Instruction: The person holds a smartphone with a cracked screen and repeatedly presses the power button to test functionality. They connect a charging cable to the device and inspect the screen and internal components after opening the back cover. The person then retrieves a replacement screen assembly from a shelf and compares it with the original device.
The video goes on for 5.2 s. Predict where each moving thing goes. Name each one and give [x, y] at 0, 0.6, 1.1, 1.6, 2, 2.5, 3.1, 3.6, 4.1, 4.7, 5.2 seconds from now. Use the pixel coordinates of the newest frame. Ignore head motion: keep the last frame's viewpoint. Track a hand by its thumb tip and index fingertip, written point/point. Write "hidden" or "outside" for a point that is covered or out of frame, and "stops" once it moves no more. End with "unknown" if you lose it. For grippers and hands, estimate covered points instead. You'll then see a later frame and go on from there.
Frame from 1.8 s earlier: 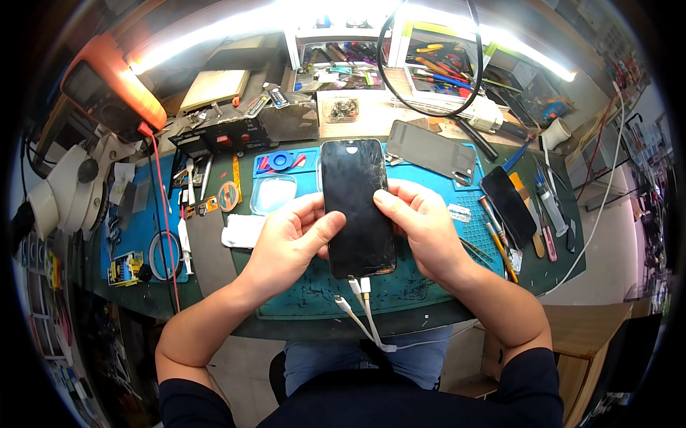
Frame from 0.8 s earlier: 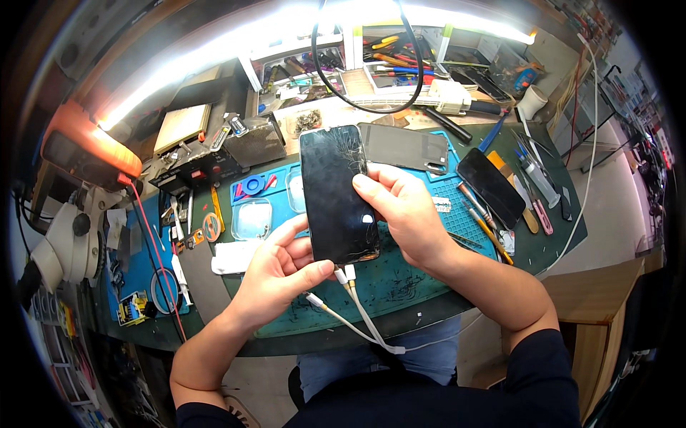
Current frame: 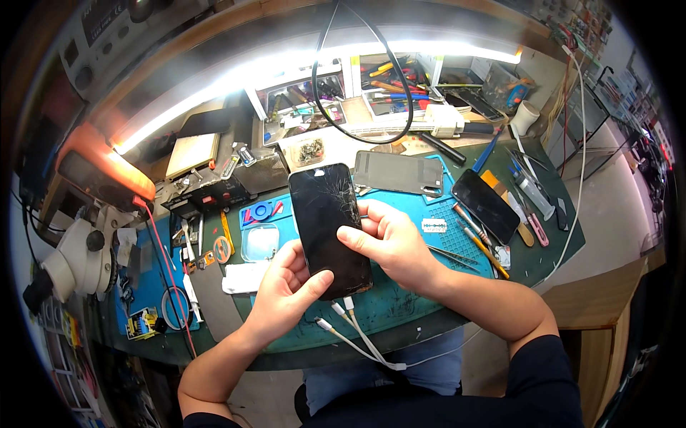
black smartphone with cracked screen: [329, 231] [321, 245] [319, 253] [319, 253] [317, 253] [321, 249] [320, 252] [320, 251] stops
left hand: [330, 275]/[325, 240] [323, 273]/[315, 232] [320, 278]/[318, 246] [320, 277]/[318, 247] [317, 273]/[315, 245] [307, 268]/[305, 241] [309, 267]/[307, 241] [320, 266]/[322, 246] [321, 265]/[324, 244] [323, 263]/[329, 243] [327, 262]/[334, 246]
right hand: [344, 234]/[335, 215] [336, 255]/[332, 240] [333, 266]/[336, 247] [333, 264]/[336, 247] [330, 257]/[333, 247] [323, 250]/[331, 240] [321, 249]/[324, 237] [333, 250]/[330, 250] [334, 248]/[339, 254] [337, 250]/[334, 247] [340, 246]/[336, 244]

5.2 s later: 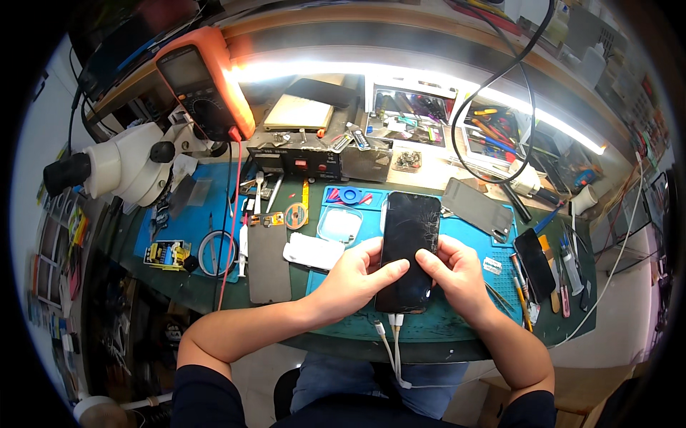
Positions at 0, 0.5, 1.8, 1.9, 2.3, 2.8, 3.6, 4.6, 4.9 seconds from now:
black smartphone with cracked screen: [408, 253] [407, 252] [410, 263] [408, 263] [413, 268] [427, 287] stops
replacement screen assembly: [269, 260] [269, 260] [269, 260] [267, 265] [252, 234] [449, 209] [432, 218] [384, 234] [388, 236]
left hand: [406, 264]/[412, 252] [406, 264]/[410, 251] [273, 251]/[284, 192] [267, 245]/[278, 192] [210, 189]/[213, 175] [395, 230]/[401, 216] [377, 243]/[392, 232] [368, 223]/[413, 238] [368, 227]/[410, 237]
right hand: [421, 254]/[414, 251] [423, 252]/[417, 245] [425, 251]/[437, 225] [424, 250]/[436, 224] [430, 239]/[441, 215] [439, 230]/[431, 217] [437, 236]/[426, 225] [439, 244]/[421, 231] [440, 244]/[420, 232]

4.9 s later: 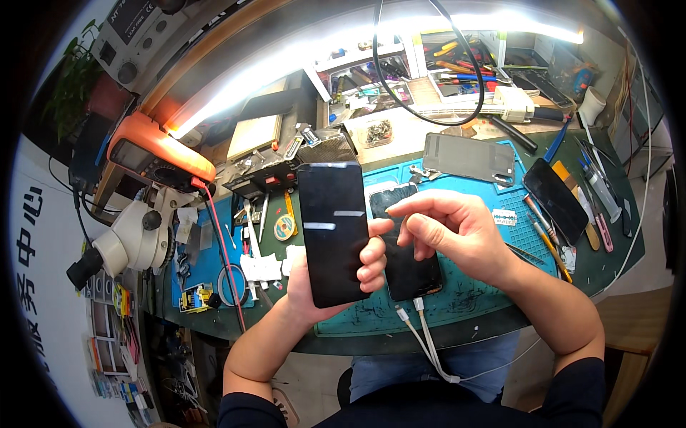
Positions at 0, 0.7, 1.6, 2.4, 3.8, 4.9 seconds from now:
replacement screen assembly: [334, 234] [375, 221] [386, 217] [372, 223] [345, 208] [350, 203]
left hand: [334, 225]/[385, 220] [359, 239]/[363, 217] [363, 253]/[368, 206] [363, 241]/[356, 194] [343, 235]/[326, 186] [328, 231]/[322, 187]
right hand: [414, 220]/[392, 211] [407, 230]/[391, 214] [404, 228]/[395, 188] [397, 250]/[385, 221] [395, 267]/[384, 238] [408, 252]/[395, 212]

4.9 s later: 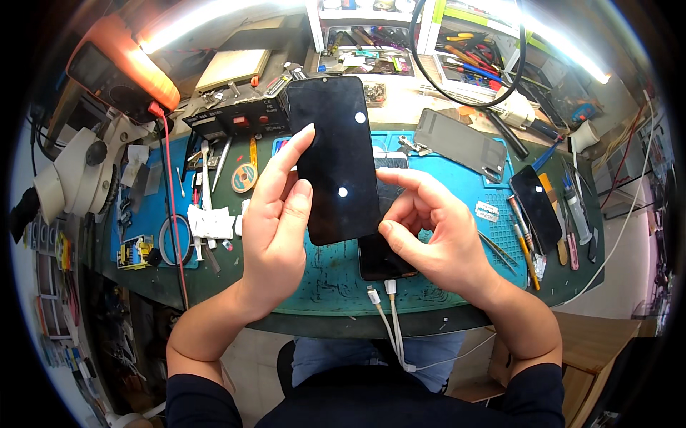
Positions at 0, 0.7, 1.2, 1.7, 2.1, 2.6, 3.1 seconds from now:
replacement screen assembly: [333, 160] [315, 146] [343, 155] [385, 231] [378, 240] [386, 250] [388, 254]
left hand: [302, 189]/[304, 135] [287, 173]/[282, 120] [308, 187]/[313, 140] [328, 217]/[324, 147] [326, 219]/[336, 180] stops
right hand: [390, 228]/[382, 181] [388, 305]/[359, 280] [400, 228]/[386, 204] [415, 208]/[397, 190] [409, 219]/[390, 201] [412, 216]/[391, 204] [411, 217]/[390, 207]

